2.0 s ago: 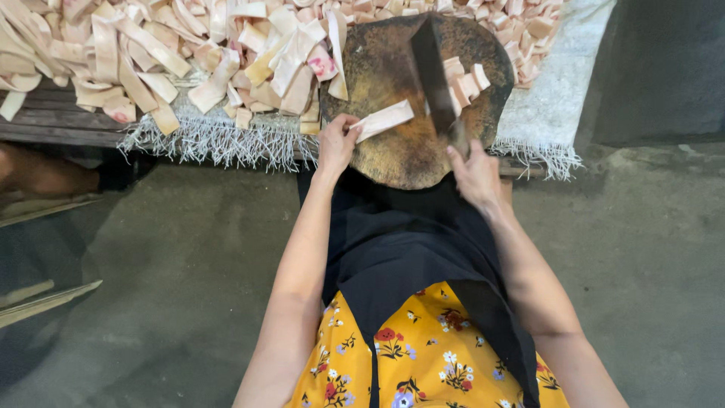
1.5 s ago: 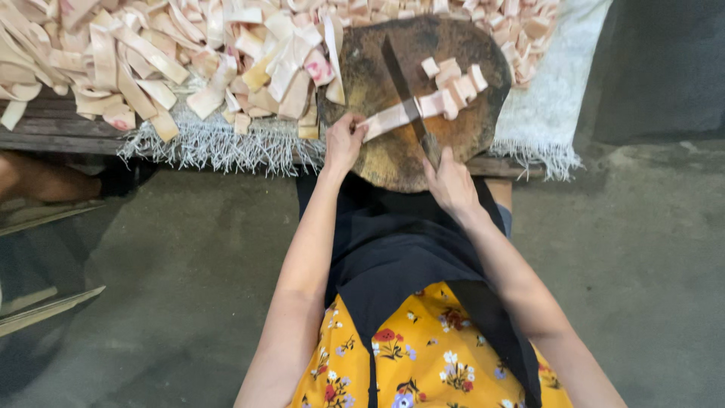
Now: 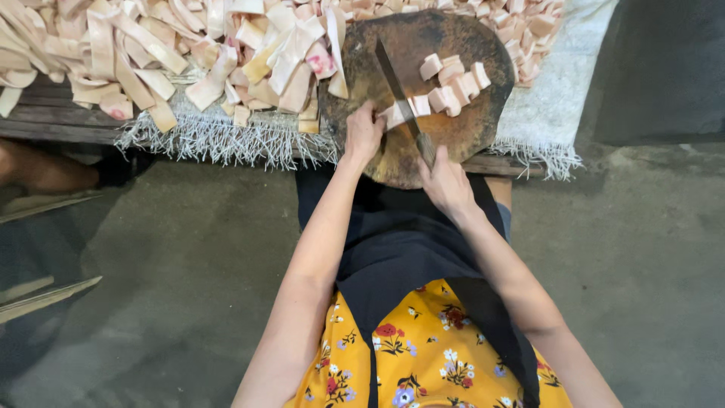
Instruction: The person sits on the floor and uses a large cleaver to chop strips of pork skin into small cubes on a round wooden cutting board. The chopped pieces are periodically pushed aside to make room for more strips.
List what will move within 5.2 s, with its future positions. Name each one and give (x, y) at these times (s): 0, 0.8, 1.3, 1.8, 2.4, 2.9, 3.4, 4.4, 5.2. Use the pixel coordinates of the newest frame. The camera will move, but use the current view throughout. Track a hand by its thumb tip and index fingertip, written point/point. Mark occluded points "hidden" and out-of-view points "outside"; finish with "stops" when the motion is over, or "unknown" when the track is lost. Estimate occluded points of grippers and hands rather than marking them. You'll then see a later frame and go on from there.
large cleaver: (400, 95) (397, 102) (409, 131) (448, 104) (445, 97) (453, 65) (418, 97) (435, 95) (425, 98)
pork skin strip: (336, 52) (336, 52) (336, 52) (363, 31) (398, 118) (390, 119) (379, 125) (374, 128) (380, 123)
pile of pork skin cubes: (455, 85) (455, 85) (455, 85) (473, 90) (458, 90) stops
left hand: (381, 118)/(376, 111) (381, 120)/(379, 114) (355, 102)/(334, 79) (350, 76)/(358, 67) (367, 124)/(363, 115) (357, 129)/(352, 124) (351, 128)/(347, 123) (352, 131)/(347, 126) (361, 128)/(355, 122)
right hand: (421, 156)/(439, 151) (416, 165)/(434, 159) (442, 198)/(454, 189) (462, 173)/(477, 169) (459, 164)/(472, 164) (459, 152)/(473, 141) (439, 156)/(454, 154) (449, 155)/(452, 160) (438, 156)/(443, 160)

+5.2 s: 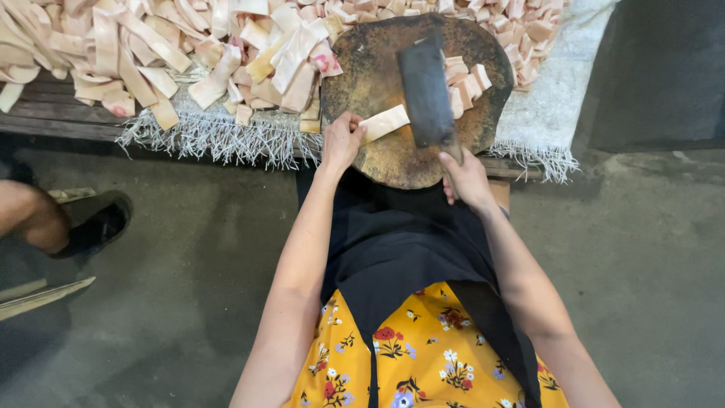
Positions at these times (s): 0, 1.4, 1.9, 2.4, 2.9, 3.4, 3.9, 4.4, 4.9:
large cleaver: (428, 97) (425, 72) (429, 95) (400, 99) (419, 99) (394, 78) (432, 84) (428, 120) (449, 105)
pork skin strip: (383, 122) (396, 117) (391, 119) (394, 121) (393, 115) (391, 107) (386, 107) hidden hidden
pile of pork skin cubes: (467, 85) (467, 85) (467, 85) (467, 85) (467, 85) (467, 85) (467, 85) (455, 99) (473, 93)
left hand: (364, 127)/(358, 121) (382, 120)/(377, 115) (382, 119)/(379, 113) (385, 117)/(381, 111) (377, 121)/(387, 98) (377, 100)/(374, 96) (343, 99)/(343, 78) (290, 77)/(274, 57) (301, 87)/(304, 88)
right hand: (441, 156)/(445, 160) (435, 149)/(452, 143) (444, 159)/(454, 154) (420, 162)/(435, 159) (442, 166)/(453, 163) (420, 152)/(438, 146) (446, 167)/(454, 165) (453, 184)/(466, 182) (457, 169)/(467, 172)

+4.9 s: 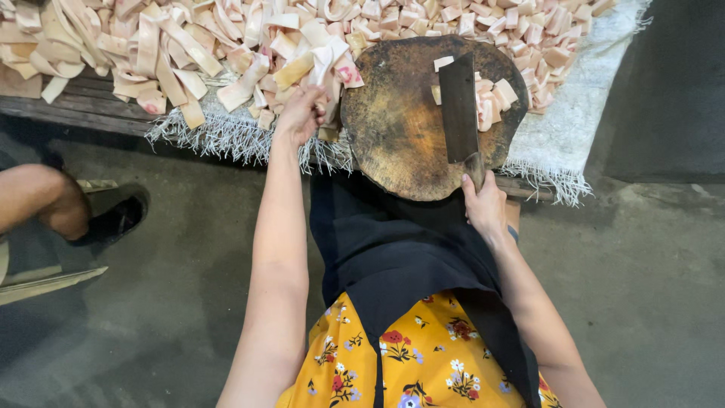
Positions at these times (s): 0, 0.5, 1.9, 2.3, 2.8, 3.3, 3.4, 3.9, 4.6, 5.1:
large cleaver: (460, 113) (461, 108) (441, 107) (439, 84) (437, 102) (409, 106) (415, 107) (417, 91) (415, 136) (445, 117)
pork skin strip: (324, 63) (354, 61) (400, 131) (409, 130) (409, 130) (409, 130) (404, 133) (410, 133) hidden hidden
left hand: (319, 90)/(322, 91) (355, 103)/(360, 85) (385, 136)/(382, 128) (393, 134)/(388, 128) (395, 134)/(393, 127) (398, 133)/(393, 128) (398, 133)/(394, 128) (391, 131)/(386, 122) (330, 100)/(322, 82) (319, 81)/(314, 71)
right hand: (464, 175)/(474, 180) (463, 173)/(473, 179) (454, 166)/(464, 164) (443, 159)/(459, 158) (451, 166)/(463, 161) (431, 171)/(450, 167) (435, 170)/(450, 168) (430, 170)/(445, 161) (447, 201)/(460, 196) (461, 183)/(478, 181)

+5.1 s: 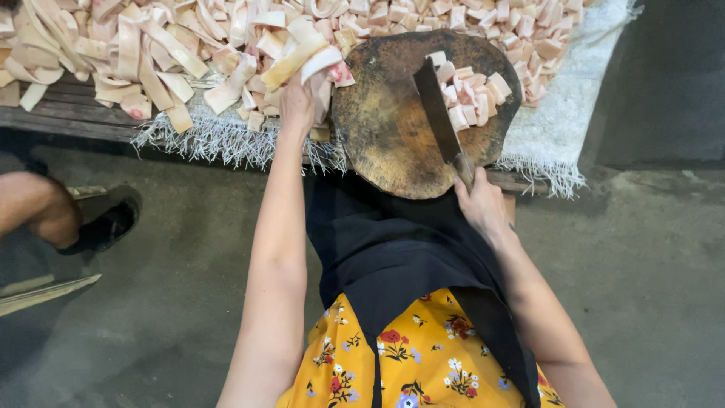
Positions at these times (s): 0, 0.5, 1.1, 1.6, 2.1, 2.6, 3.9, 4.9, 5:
large cleaver: (438, 113) (438, 110) (409, 106) (449, 77) (408, 106) (432, 76) (412, 99) (440, 113) (442, 114)
pork skin strip: (319, 65) (406, 132) (398, 134) (402, 132) (394, 134) (404, 128) (398, 131) hidden hidden
yellowish pork skin strip: (291, 61) (291, 61) (291, 61) (291, 61) (291, 61) (291, 61) (291, 61) (328, 66) (333, 66)
left hand: (310, 80)/(304, 70) (392, 147)/(380, 113) (375, 140)/(372, 135) (384, 137)/(378, 133) (380, 137)/(375, 133) (389, 131)/(388, 125) (354, 118)/(352, 99) outside (327, 2)/(332, 9)
right hand: (456, 179)/(473, 177) (455, 172)/(471, 170) (430, 167)/(448, 167) (458, 153)/(470, 152) (430, 170)/(447, 170) (439, 158)/(455, 156) (431, 175)/(446, 169) (457, 179)/(473, 176) (457, 179)/(472, 177)

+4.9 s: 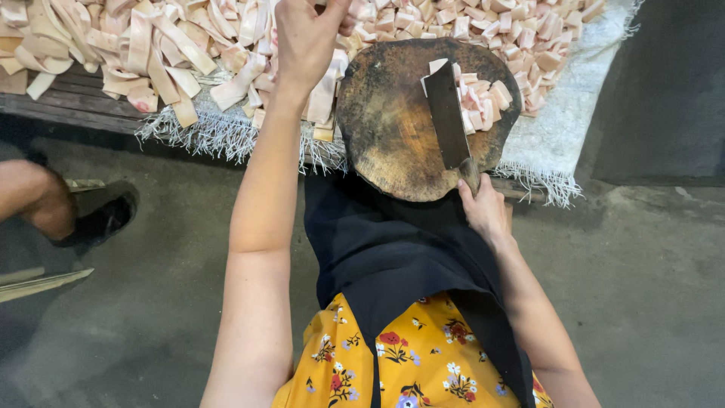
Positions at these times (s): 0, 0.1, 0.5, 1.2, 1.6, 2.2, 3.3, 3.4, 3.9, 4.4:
large cleaver: (447, 116) (449, 117) (451, 115) (457, 115) (453, 113) (486, 89) (453, 113) (458, 91) (434, 104) (453, 115)
yellowish pork skin strip: (341, 63) (346, 64) (338, 89) stops
pork skin strip: hidden hidden (401, 81) (401, 81) (397, 71) (422, 121) (403, 134) (410, 130) (399, 137) (406, 133)
left hand: outside (346, 0)/(350, 7) (364, 139)/(354, 121) (399, 112)/(394, 103) (397, 96)/(412, 85) (395, 132)/(397, 121) (374, 135)/(373, 129) (375, 136)/(375, 129) (375, 139)/(376, 134) (382, 138)/(380, 133)
right hand: (461, 181)/(476, 179) (461, 181)/(476, 180) (462, 180)/(476, 179) (464, 182)/(479, 180) (465, 178)/(481, 176) (482, 171)/(490, 172) (465, 165)/(468, 171) (471, 163)/(479, 167) (446, 168)/(463, 168) (460, 180)/(471, 185)

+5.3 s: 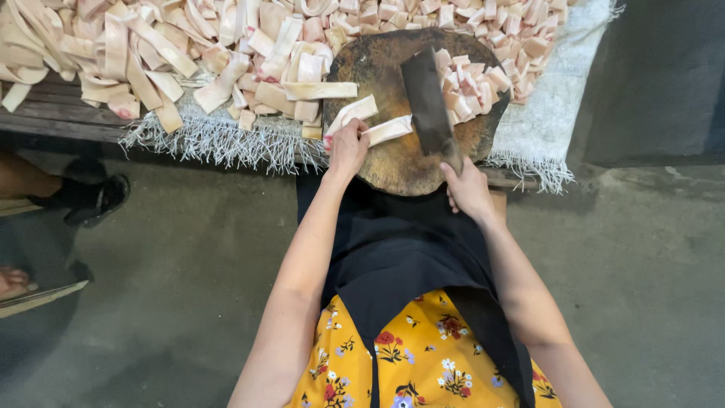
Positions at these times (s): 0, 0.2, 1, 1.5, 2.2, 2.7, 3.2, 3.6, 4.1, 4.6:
large cleaver: (428, 104) (436, 99) (437, 87) (407, 101) (409, 92) (426, 89) (429, 124) (447, 110) (457, 70) (425, 100)
pork skin strip: (387, 130) (394, 127) (401, 122) (402, 122) (406, 119) (398, 119) hidden hidden hidden hidden
pork skin strip with pink stamp: (350, 114) (350, 114) (350, 114) (350, 114) (350, 114) (358, 107) (348, 98) (397, 119) (384, 125) (378, 128)
left hand: (367, 132)/(365, 126) (370, 131)/(369, 127) (386, 126)/(384, 121) (387, 126)/(385, 121) (393, 120)/(392, 117) (356, 126)/(341, 105) (350, 95)/(354, 86) (373, 121)/(374, 113) (351, 133)/(349, 125) (351, 134)/(347, 126)
right hand: (442, 165)/(451, 168) (450, 162)/(458, 163) (450, 156)/(459, 152) (426, 165)/(444, 163) (424, 159)/(442, 157) (444, 171)/(458, 166) (451, 186)/(468, 183) (456, 179)/(471, 176) (458, 158)/(471, 151) (440, 159)/(451, 159)

